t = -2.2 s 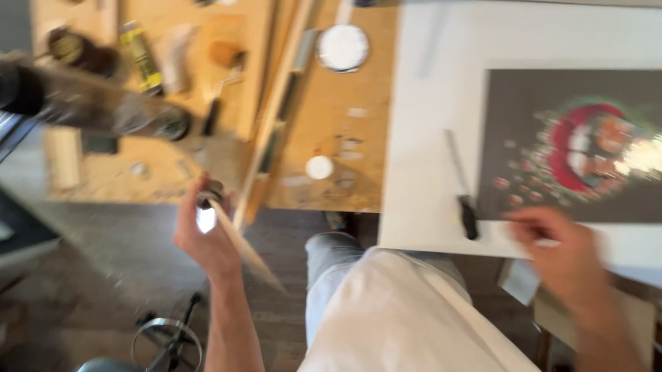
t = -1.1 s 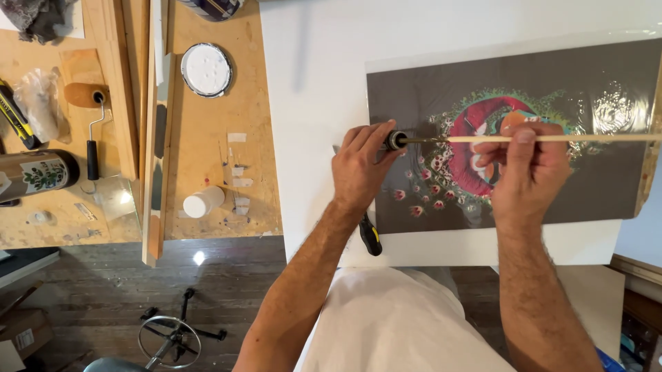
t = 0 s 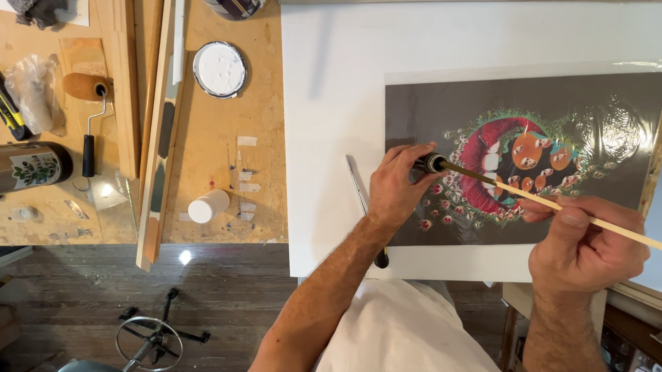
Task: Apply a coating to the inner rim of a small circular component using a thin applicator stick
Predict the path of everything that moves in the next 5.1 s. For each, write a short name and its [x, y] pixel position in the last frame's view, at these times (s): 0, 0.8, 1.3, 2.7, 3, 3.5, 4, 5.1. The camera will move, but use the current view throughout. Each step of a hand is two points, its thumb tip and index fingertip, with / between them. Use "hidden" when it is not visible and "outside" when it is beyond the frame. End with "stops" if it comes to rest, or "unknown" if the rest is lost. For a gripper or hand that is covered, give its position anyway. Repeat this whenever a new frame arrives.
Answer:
small dark glass jar: [430, 163] [431, 162] [430, 162] [425, 151] [424, 146] [421, 143] [420, 143] [333, 181]
long thin wooden paintbrush: [553, 206] [552, 213] [550, 215] [546, 173] [543, 128] [540, 105] [524, 177] [393, 245]
left hand: [444, 172]/[432, 147] [444, 171]/[431, 146] [444, 171]/[431, 146] [436, 160]/[421, 137] [435, 153]/[419, 130] [434, 151]/[417, 127] [431, 148]/[417, 126] [342, 184]/[325, 166]
right hand: [572, 207]/[567, 201] [545, 207]/[549, 200] [536, 205]/[540, 199] [536, 156]/[527, 157] [536, 118]/[523, 127] [533, 96]/[517, 108] [456, 148]/[457, 144] [341, 207]/[346, 211]

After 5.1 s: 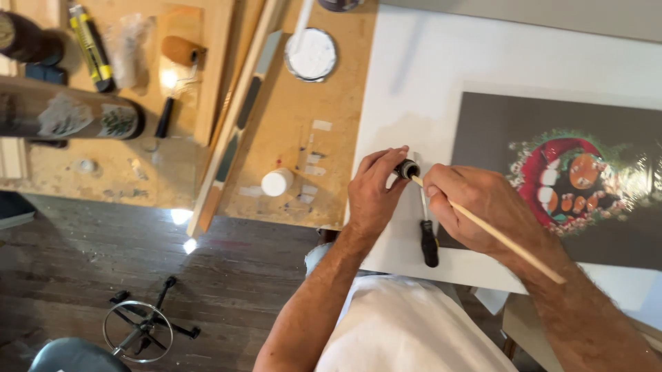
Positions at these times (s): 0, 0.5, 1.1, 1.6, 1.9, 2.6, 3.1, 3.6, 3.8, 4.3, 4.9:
small dark glass jar: [407, 169] [375, 175] [370, 173] [461, 163] [486, 156] [483, 155] [428, 158] [332, 176] [321, 185] [155, 186] [165, 184]
long thin wooden paintbrush: [486, 227] [413, 228] [415, 208] [603, 176] [655, 156] [640, 155] [535, 167] [375, 207] [350, 231] [124, 216] [82, 228]
left hand: [412, 175]/[404, 153] [386, 181]/[369, 161] [381, 182]/[366, 161] [466, 172]/[459, 148] [492, 168]/[486, 141] [487, 165]/[483, 139] [444, 174]/[434, 142] [350, 180]/[331, 160] [340, 191]/[319, 167] [179, 186]/[154, 171] [170, 225]/[168, 227]
right hand: [435, 187]/[437, 192] [390, 184]/[398, 196] [390, 176]/[391, 182] [586, 169]/[564, 172] [648, 159]/[619, 164] [620, 158]/[598, 162] [456, 183]/[474, 145] [380, 207]/[386, 180] [376, 221]/[382, 200] [338, 247]/[339, 231] [316, 284]/[316, 268]

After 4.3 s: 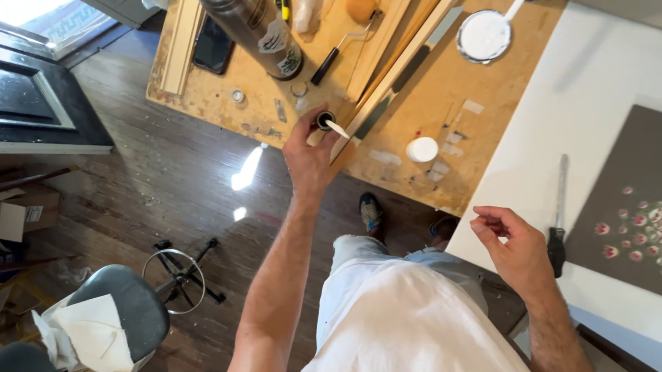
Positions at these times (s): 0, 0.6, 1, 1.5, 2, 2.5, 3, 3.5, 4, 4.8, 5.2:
small dark glass jar: [324, 121] [313, 127] [313, 127] [313, 127] [313, 127] [313, 127] [313, 127] [313, 127] [313, 127] [280, 130] [247, 125]
long thin wooden paintbrush: [337, 128] [298, 129] [298, 129] [298, 129] [298, 129] [298, 129] [298, 129] [298, 129] [298, 129] [333, 146] [282, 136]
small red paint bottle with flip cap: hidden hidden hidden outside outside outside outside [312, 274] [277, 187] [197, 135] [166, 121]
left hand: [343, 128]/[328, 106] [304, 167]/[299, 170] [462, 294]/[461, 292] outside outside outside outside [343, 263]/[329, 263] [299, 197]/[285, 184] [225, 153]/[214, 128] [193, 139]/[187, 111]
right hand: [476, 226]/[476, 212] [440, 259]/[440, 244] [479, 335]/[476, 328] outside outside outside outside [309, 274]/[316, 274] [298, 154]/[316, 117] [272, 141]/[276, 117] [247, 136]/[244, 112]

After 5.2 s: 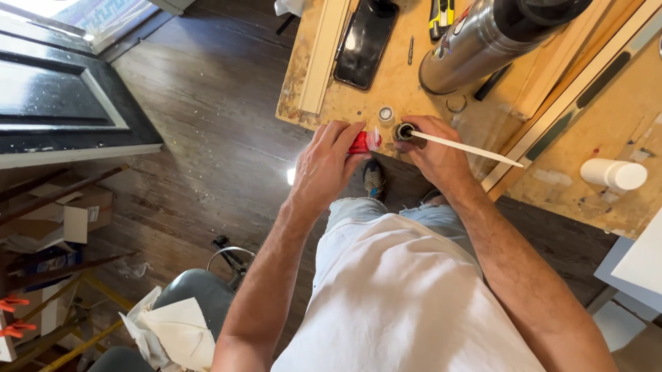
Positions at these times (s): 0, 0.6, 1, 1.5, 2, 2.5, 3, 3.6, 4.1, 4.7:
long thin wooden paintbrush: [465, 148] [443, 147] [431, 137] [422, 137] [416, 134] [414, 134] [417, 134] [440, 143] [444, 143] [430, 134]
small red paint bottle with flip cap: [361, 142] [382, 131] [391, 131] [390, 131] [390, 129] [389, 129] [388, 126] [378, 136] [389, 122] [377, 121]
left hand: [369, 155]/[363, 124] [374, 145]/[377, 118] [381, 145]/[383, 118] [373, 145]/[376, 124] [374, 143]/[374, 124] [373, 141]/[373, 125] [376, 142]/[379, 119] [382, 154]/[377, 124] [379, 140]/[376, 114] [374, 139]/[384, 109]

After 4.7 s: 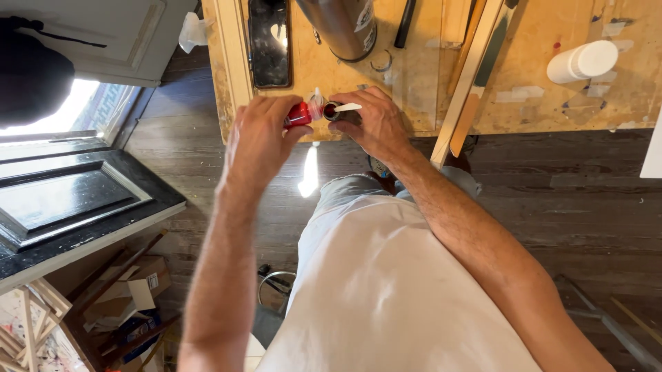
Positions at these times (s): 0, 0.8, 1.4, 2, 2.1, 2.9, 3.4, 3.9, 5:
small dark glass jar: [333, 112] [343, 114] [345, 111] [344, 111] [344, 111] [351, 112] [349, 115] [327, 161] [388, 254]
long thin wooden paintbrush: [348, 107] [391, 115] [396, 120] [382, 129] [382, 129] [369, 148] [374, 151] [332, 244] [400, 345]
small red paint bottle with flip cap: [299, 115] [292, 86] [291, 68] [302, 58] stops
left hand: [307, 133]/[300, 101] [308, 98]/[277, 59] [307, 71]/[270, 32] [306, 74]/[269, 37] [294, 83]/[279, 73] [374, 131]/[340, 107] [358, 132]/[349, 104] [335, 168]/[337, 148] [390, 251]/[398, 233]
right hand: [331, 126]/[331, 99] [338, 127]/[340, 100] [342, 125]/[339, 97] [411, 105]/[423, 74] [457, 89]/[468, 65] [515, 26]/[515, 13] [450, 101]/[442, 90] [389, 188]/[387, 177] [446, 292]/[446, 283]

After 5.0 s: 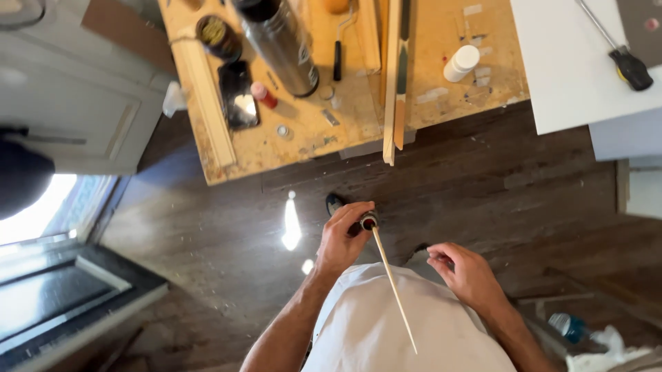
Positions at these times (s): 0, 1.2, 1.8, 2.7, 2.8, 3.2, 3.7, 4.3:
small dark glass jar: [367, 221] [288, 262] [332, 243] [335, 250] [336, 250] [279, 247] [174, 253] [153, 257]
long thin wooden paintbrush: [394, 286] [306, 334] [301, 280] [322, 319] [329, 321] [297, 316] [183, 292] [156, 292]
clear plastic spray bottle: [174, 99] [174, 99] [174, 99] [174, 99] [174, 99] [174, 99] [174, 99] [150, 139]
left hand: [371, 227]/[372, 207] [298, 263]/[297, 245] [331, 246]/[341, 232] [347, 253]/[345, 235] [347, 252]/[344, 233] [291, 247]/[289, 230] [196, 251]/[188, 235] [176, 261]/[166, 243]
right hand: [431, 262]/[430, 255] [371, 264]/[376, 254] [356, 287]/[358, 288] [393, 281]/[394, 281] [396, 279]/[398, 279] [385, 272]/[390, 276] [243, 199]/[255, 202] [143, 130]/[150, 122]

